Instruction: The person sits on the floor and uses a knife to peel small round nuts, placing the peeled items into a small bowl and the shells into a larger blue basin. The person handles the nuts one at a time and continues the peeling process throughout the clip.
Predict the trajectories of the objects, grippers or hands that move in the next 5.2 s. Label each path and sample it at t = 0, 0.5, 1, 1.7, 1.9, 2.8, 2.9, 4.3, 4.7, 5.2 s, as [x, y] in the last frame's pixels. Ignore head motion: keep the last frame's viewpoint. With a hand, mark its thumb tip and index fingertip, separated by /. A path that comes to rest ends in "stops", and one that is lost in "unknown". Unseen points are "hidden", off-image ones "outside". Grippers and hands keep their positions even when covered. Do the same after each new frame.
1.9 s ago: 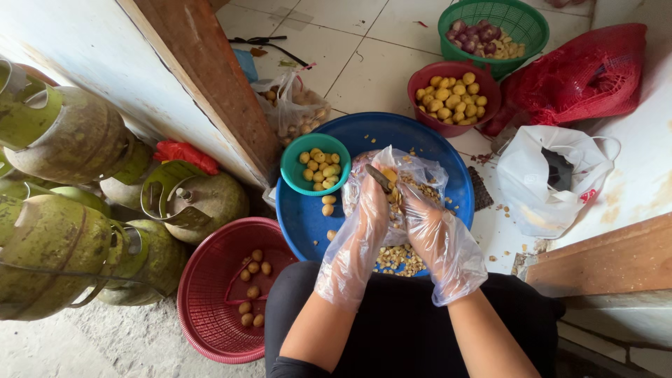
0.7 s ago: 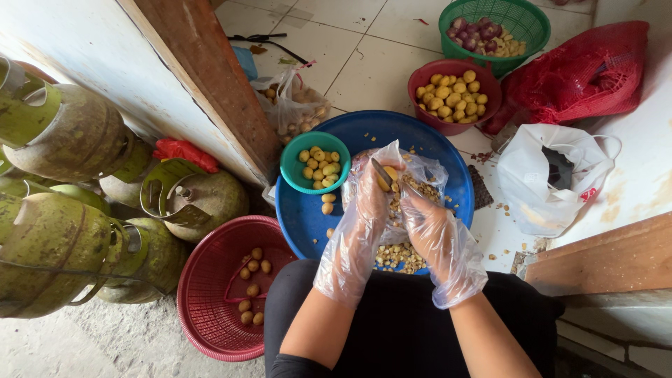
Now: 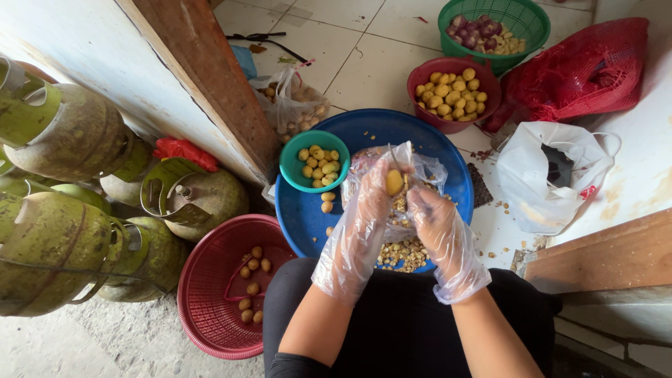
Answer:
small paring knife: [397, 166] [396, 166] [374, 177] [375, 179] [372, 181] [383, 176] [382, 174] [380, 176] [382, 178] [392, 169]
left hand: [378, 159]/[406, 168] [381, 159]/[409, 169] [367, 161]/[388, 167] [367, 167]/[389, 169] [379, 168]/[387, 170] [371, 158]/[390, 166] [371, 160]/[389, 167] [371, 159]/[392, 165] [372, 158]/[391, 163] [382, 162]/[395, 167]
right hand: [408, 193]/[401, 196] [406, 192]/[405, 189] [401, 207]/[393, 183] [401, 206]/[394, 183] [400, 207]/[391, 184] [402, 201]/[400, 181] [404, 203]/[402, 183] [403, 204]/[400, 181] [403, 203]/[401, 181] [409, 197]/[410, 184]

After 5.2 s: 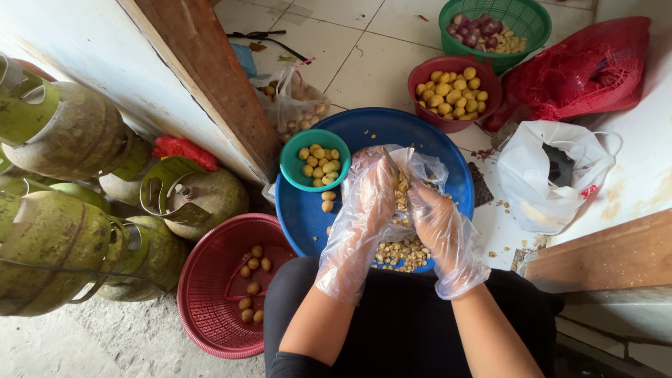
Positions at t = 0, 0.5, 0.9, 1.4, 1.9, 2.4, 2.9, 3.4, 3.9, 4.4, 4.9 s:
small paring knife: [393, 168] [392, 169] [385, 171] [386, 173] [395, 168] [407, 177] [413, 191] [389, 184] [371, 186] stops
small yellow potato: [388, 175] [390, 177] [391, 169] [393, 171] [393, 179] [396, 182] [334, 151] hidden hidden hidden hidden
left hand: [383, 161]/[396, 166] [375, 154]/[400, 164] [376, 163]/[389, 160] [380, 173]/[380, 162] [380, 164]/[393, 166] [383, 163]/[395, 173] [323, 137]/[324, 139] [326, 161]/[327, 170] [353, 214]/[351, 215] [338, 209]/[340, 202] [344, 203]/[345, 204]
right hand: [409, 195]/[410, 183] [408, 199]/[410, 186] [405, 198]/[403, 181] [405, 200]/[404, 183] [409, 197]/[411, 189] [411, 193]/[404, 196] [420, 193]/[420, 200] [406, 197]/[407, 193] [390, 201]/[390, 195] stops

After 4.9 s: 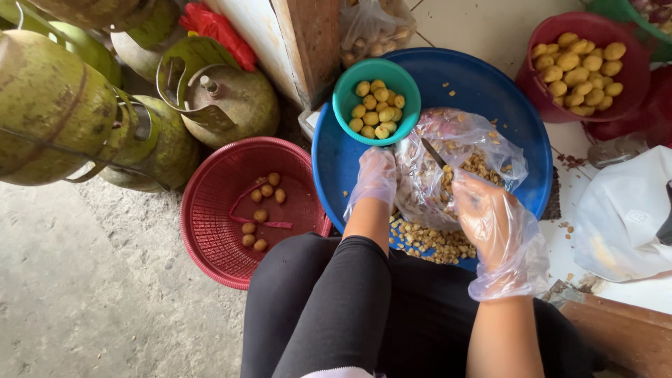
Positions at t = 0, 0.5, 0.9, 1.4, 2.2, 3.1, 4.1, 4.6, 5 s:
small paring knife: [436, 156] [463, 143] [500, 158] [482, 229] [488, 194] [479, 209] [420, 242] [412, 228] [428, 209]
left hand: [387, 156]/[387, 157] [403, 150]/[403, 153] [456, 99]/[460, 100] [402, 60]/[405, 60] [439, 105]/[439, 104] [465, 166]/[465, 162] [397, 128]/[399, 126] [390, 138]/[393, 137] [413, 141]/[412, 133]
right hand: [455, 187]/[459, 173] [472, 173]/[470, 164] [496, 200]/[475, 200] [492, 248]/[432, 247] [487, 258]/[501, 227] [483, 231]/[503, 197] [446, 280]/[444, 239] [432, 263]/[429, 242] [443, 234]/[444, 219]

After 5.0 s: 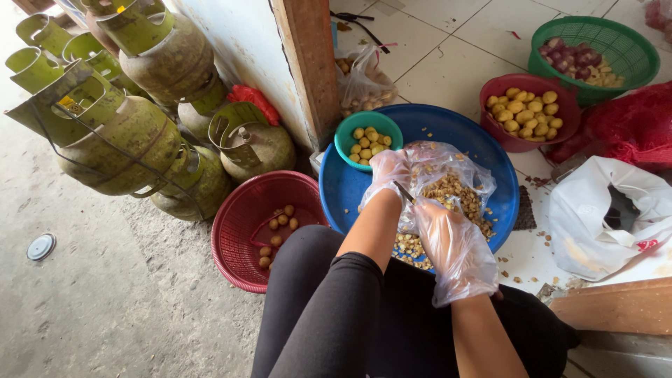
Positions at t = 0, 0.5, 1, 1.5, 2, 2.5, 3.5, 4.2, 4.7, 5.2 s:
small paring knife: [406, 194] [418, 187] [433, 178] [453, 192] [455, 198] [438, 176] [435, 145] [416, 155] [428, 153] [446, 159]
small yellow potato: hidden hidden hidden [409, 152] [420, 151] [410, 165] [434, 178] [429, 166] [430, 166] [439, 173]
left hand: [402, 169]/[401, 164] [412, 165]/[407, 166] [426, 165]/[418, 162] [401, 144]/[412, 149] [407, 136]/[430, 142] [399, 151]/[415, 158] [428, 156]/[441, 160] [419, 148]/[431, 161] [423, 149]/[437, 160] [434, 154]/[439, 163]
right hand: [418, 210]/[420, 204] [430, 197]/[429, 202] [441, 185]/[441, 198] [460, 199]/[452, 218] [466, 215]/[455, 224] [436, 175]/[438, 166] [442, 176]/[446, 157] [429, 182]/[430, 160] [436, 180]/[439, 173] [447, 186]/[455, 173]

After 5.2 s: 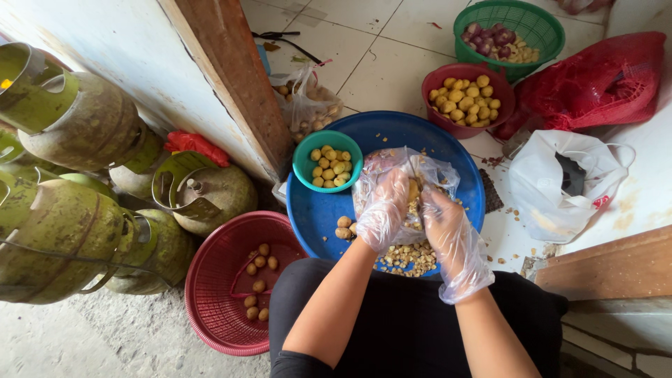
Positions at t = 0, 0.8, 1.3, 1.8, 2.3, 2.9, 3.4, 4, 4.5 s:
small paring knife: [415, 175] [390, 181] [397, 180] [419, 182] [395, 181] [409, 184] [391, 180] [399, 174] [399, 173]
small yellow potato: [412, 190] [397, 184] [397, 188] [409, 187] [397, 186] [403, 187] [399, 181] [402, 189] [403, 193]
left hand: [404, 174]/[409, 180] [383, 168]/[399, 176] [384, 164]/[398, 179] [401, 162]/[415, 175] [386, 167]/[400, 174] [396, 159]/[402, 178] [392, 169]/[406, 185] [390, 173]/[408, 180] [391, 175]/[409, 187]
right hand: [423, 203]/[426, 185] [406, 209]/[405, 187] [409, 207]/[413, 198] [423, 200]/[415, 206] [408, 208]/[408, 200] [417, 204]/[415, 201] [409, 213]/[408, 198] [412, 205]/[412, 184] [414, 200]/[412, 185]

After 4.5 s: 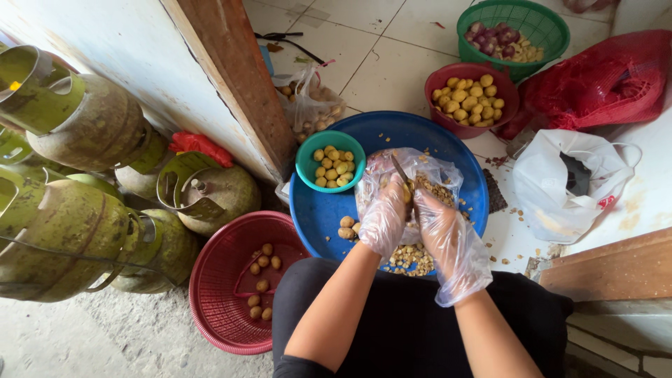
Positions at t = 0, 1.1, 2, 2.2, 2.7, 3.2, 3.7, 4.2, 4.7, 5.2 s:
small yellow potato: [405, 193] [402, 185] [401, 181] [402, 180] [411, 192] [393, 182] [397, 181] [399, 190] [391, 187] [398, 186]
left hand: [394, 175]/[412, 187] [393, 170]/[409, 179] [398, 184]/[399, 175] [397, 188]/[398, 177] [408, 176]/[409, 176] [376, 170]/[390, 175] [383, 171]/[397, 177] [387, 170]/[400, 182] [371, 163]/[391, 174] [382, 164]/[407, 177]
right hand: [416, 200]/[414, 185] [413, 211]/[414, 204] [412, 214]/[411, 192] [413, 210]/[412, 185] [424, 199]/[423, 191] [410, 219]/[409, 185] [411, 215]/[412, 186] [416, 203]/[412, 200] [410, 209]/[407, 198] [414, 204]/[412, 199]

